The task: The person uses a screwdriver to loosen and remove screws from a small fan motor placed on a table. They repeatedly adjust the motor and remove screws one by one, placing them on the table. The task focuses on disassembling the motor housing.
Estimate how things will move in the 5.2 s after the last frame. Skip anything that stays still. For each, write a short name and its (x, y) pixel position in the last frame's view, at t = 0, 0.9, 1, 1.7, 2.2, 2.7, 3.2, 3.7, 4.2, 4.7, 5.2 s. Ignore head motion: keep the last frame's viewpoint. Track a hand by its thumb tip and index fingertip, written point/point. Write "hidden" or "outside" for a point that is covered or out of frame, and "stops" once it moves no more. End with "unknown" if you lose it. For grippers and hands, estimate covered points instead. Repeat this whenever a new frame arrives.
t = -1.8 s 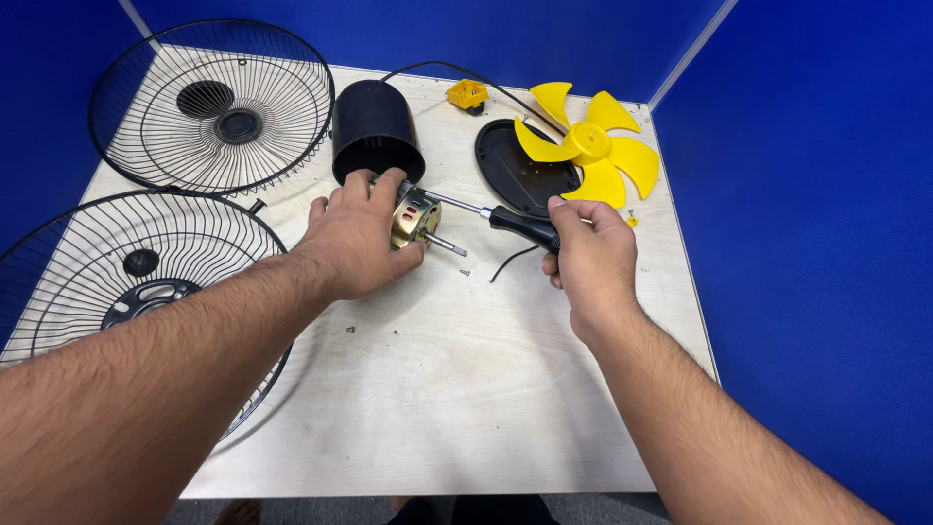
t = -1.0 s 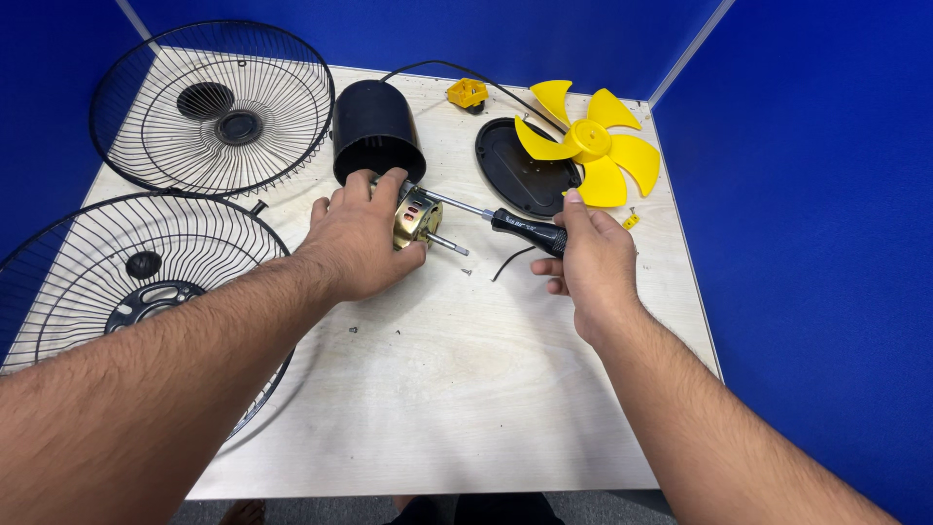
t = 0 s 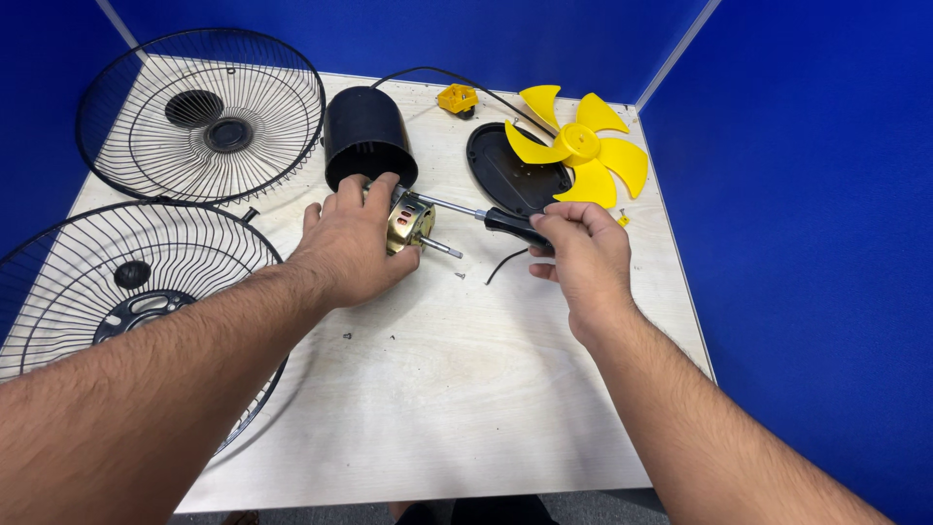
left hand: (411, 259)/(387, 180) (411, 259)/(382, 180) (412, 258)/(385, 181) (413, 258)/(385, 180) (412, 258)/(382, 178) (413, 259)/(387, 180) (414, 256)/(384, 178) (413, 256)/(384, 178) (415, 257)/(384, 180) (424, 249)/(384, 180) (423, 241)/(384, 184)
right hand: (539, 216)/(543, 214) (535, 211)/(548, 211) (557, 201)/(548, 220) (562, 211)/(549, 224) (560, 214)/(570, 208) (553, 217)/(555, 214) (547, 209)/(535, 229) (539, 210)/(541, 222) (540, 212)/(559, 204) (563, 210)/(553, 221) (554, 205)/(555, 203)

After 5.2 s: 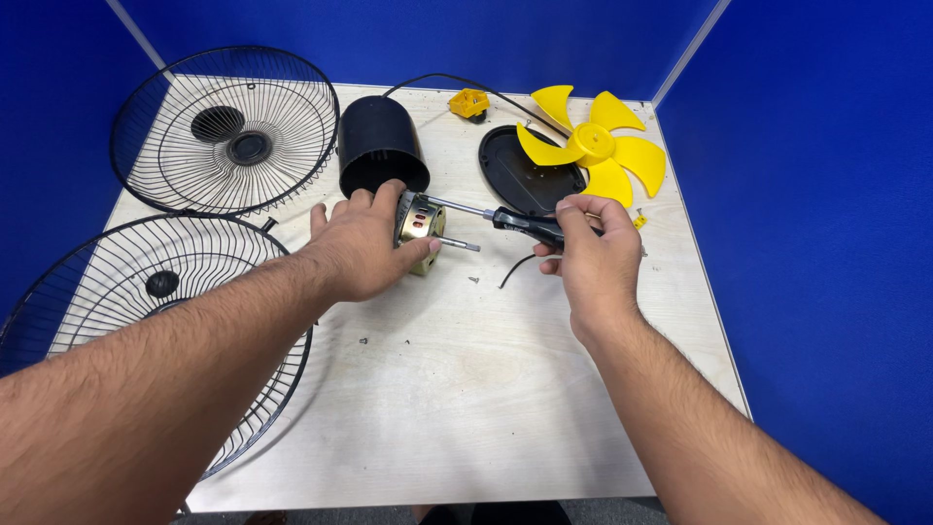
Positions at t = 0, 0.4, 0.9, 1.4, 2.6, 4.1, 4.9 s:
black-handled screwdriver: (506, 219) (504, 218) (503, 212) (501, 211) (505, 203) (503, 203) (507, 196)
left hand: (433, 243)/(395, 188) (435, 244)/(394, 188) (439, 246)/(390, 191) (432, 246)/(383, 188) (384, 191)/(384, 198) (373, 179)/(385, 200) (376, 189)/(390, 195)
right hand: (562, 203)/(564, 201) (548, 209)/(561, 199) (542, 202)/(559, 199) (556, 199)/(547, 206) (566, 177)/(555, 195) (553, 187)/(567, 168) (568, 175)/(564, 168)

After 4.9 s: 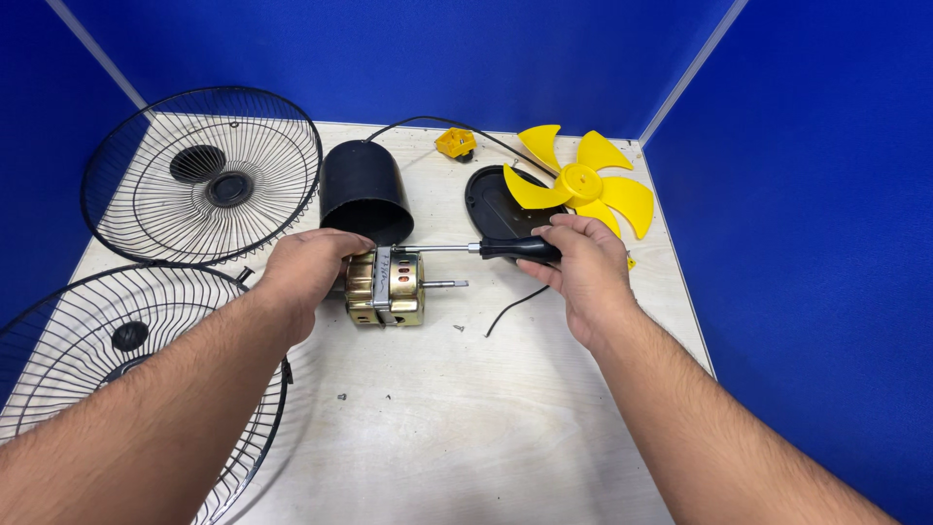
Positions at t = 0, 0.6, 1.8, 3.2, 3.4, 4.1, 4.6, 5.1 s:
black-handled screwdriver: (491, 248) (493, 253) (491, 253) (490, 254) (489, 255) (503, 256) (508, 245) (531, 221)
left hand: (358, 242)/(373, 247) (359, 241)/(368, 254) (351, 243)/(369, 250) (367, 239)/(365, 261) (365, 242)/(363, 263) (359, 247)/(369, 255) stops
right hand: (553, 228)/(548, 219) (548, 226)/(548, 227) (539, 229)/(545, 236) (546, 235)/(551, 217) (541, 238)/(550, 227) (554, 238)/(560, 221) (566, 220)/(566, 223) (609, 195)/(589, 207)

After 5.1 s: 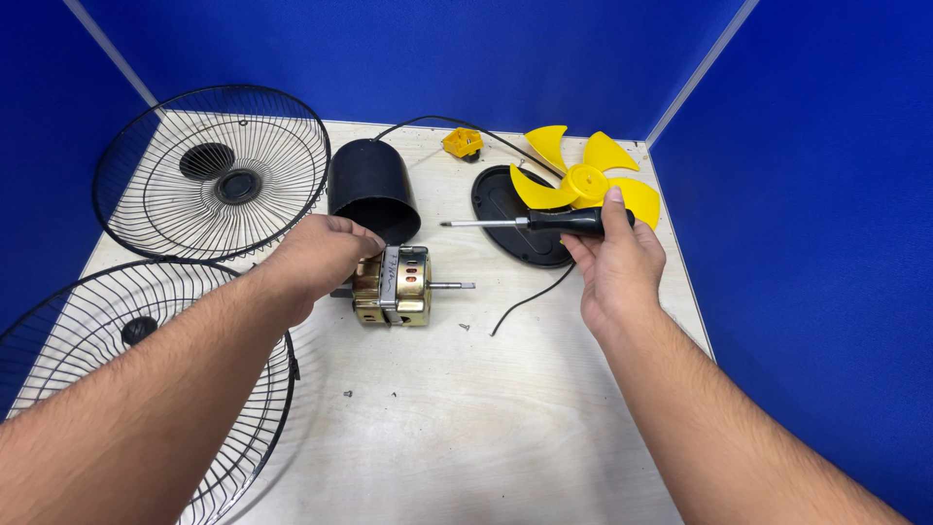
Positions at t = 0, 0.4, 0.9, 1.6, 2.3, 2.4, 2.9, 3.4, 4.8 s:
black-handled screwdriver: (539, 220) (539, 212) (516, 210) (501, 322) (504, 317) (506, 315) (620, 320) (706, 369) (701, 386)
long metal screw: hidden hidden (412, 249) (411, 251) (423, 252) (434, 237) (545, 214) (662, 273) (656, 288)
left hand: (374, 241)/(382, 254) (381, 243)/(382, 254) (374, 235)/(375, 240) (378, 248)/(381, 246) (380, 251)/(383, 251) (379, 250)/(382, 248) (488, 239)/(473, 239) (601, 258)/(585, 259) (647, 292)/(640, 288)
right hand: (619, 195)/(598, 207) (610, 164)/(607, 169) (525, 173)/(541, 157) (428, 255)/(417, 252) (435, 248)/(441, 253) (450, 239)/(455, 243) (556, 224)/(562, 223) (659, 291)/(668, 288) (659, 303)/(665, 301)

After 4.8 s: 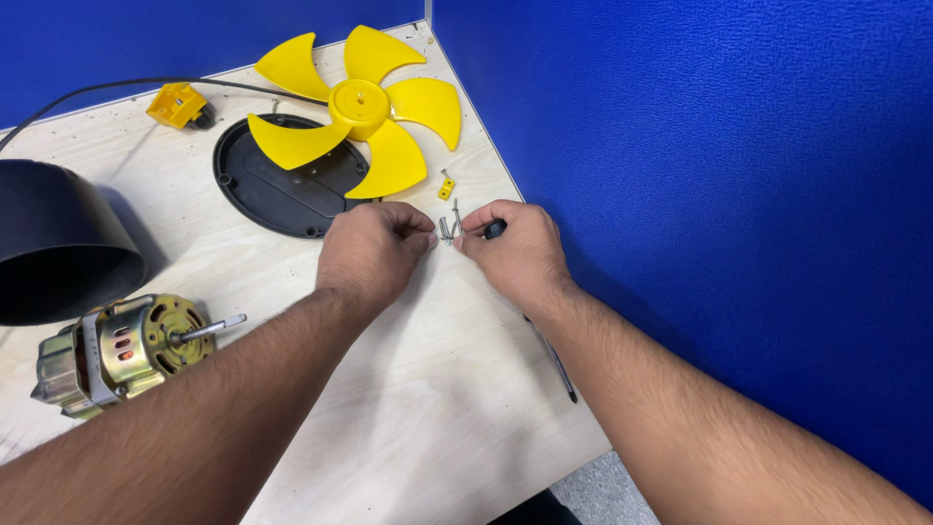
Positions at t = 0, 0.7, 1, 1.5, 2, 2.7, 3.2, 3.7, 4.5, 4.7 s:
black-handled screwdriver: (531, 321) (491, 288) (393, 309) (223, 361) (148, 432) (161, 410) (142, 391) (117, 367) (201, 353) (222, 348)
brass-colored fan motor: (123, 354) (123, 354) (123, 354) (123, 354) (123, 354) (123, 354) (167, 372) (161, 367) (174, 359) (172, 358)
long metal screw: (458, 219) (455, 238) (455, 238) (455, 238) (455, 238) (455, 238) (455, 238) (455, 238) hidden hidden
small metal nut: (436, 238) (403, 252) hidden hidden hidden hidden hidden hidden hidden hidden
left hand: (433, 238)/(429, 233) (374, 250)/(366, 243) (317, 296)/(302, 266) (127, 421)/(173, 409) (76, 472)/(100, 452) outside/(63, 413) outside/(44, 380) outside/(22, 351) (23, 480)/(28, 396) (73, 511)/(37, 392)
right hand: (456, 243)/(467, 235) (415, 195)/(426, 181) (301, 173)/(320, 167) (196, 188)/(207, 210) (130, 353)/(191, 369) (188, 333)/(228, 344) (190, 324)/(220, 340) (165, 301)/(197, 316) (253, 295)/(271, 311) (275, 294)/(287, 309)

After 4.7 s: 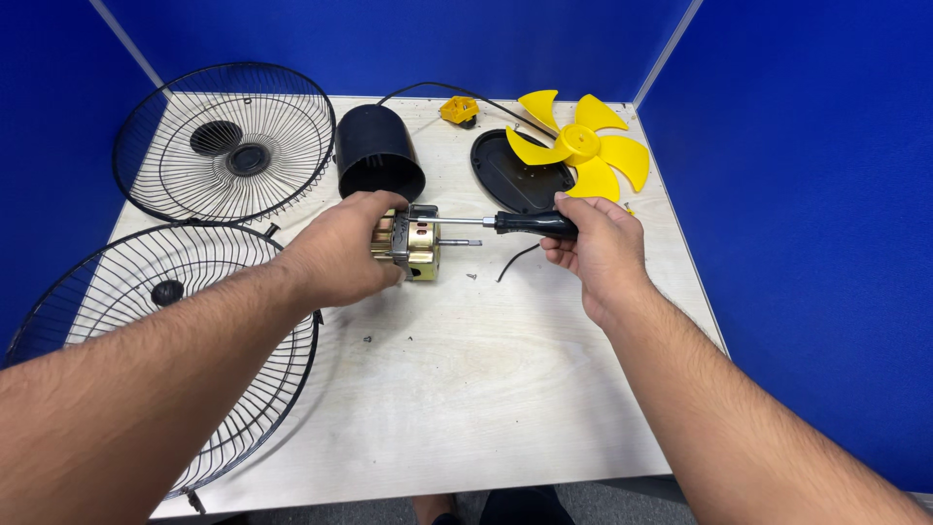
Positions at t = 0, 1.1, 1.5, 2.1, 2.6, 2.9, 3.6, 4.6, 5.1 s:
black-handled screwdriver: (507, 222) (512, 249) stops
left hand: (396, 279)/(399, 207) (407, 278)/(400, 204) (408, 279)/(401, 209) (410, 283)/(401, 207) (409, 284)/(402, 210) (409, 281)/(403, 207) (404, 280)/(397, 202) (396, 259)/(390, 213) (396, 256)/(389, 211)
right hand: (561, 197)/(558, 212) (567, 227)/(561, 237) (555, 216)/(555, 234) (553, 217)/(555, 222) (555, 215)/(561, 239) (564, 228)/(564, 222) (567, 230)/(566, 222) (576, 219)/(568, 235) (570, 228)/(563, 218)

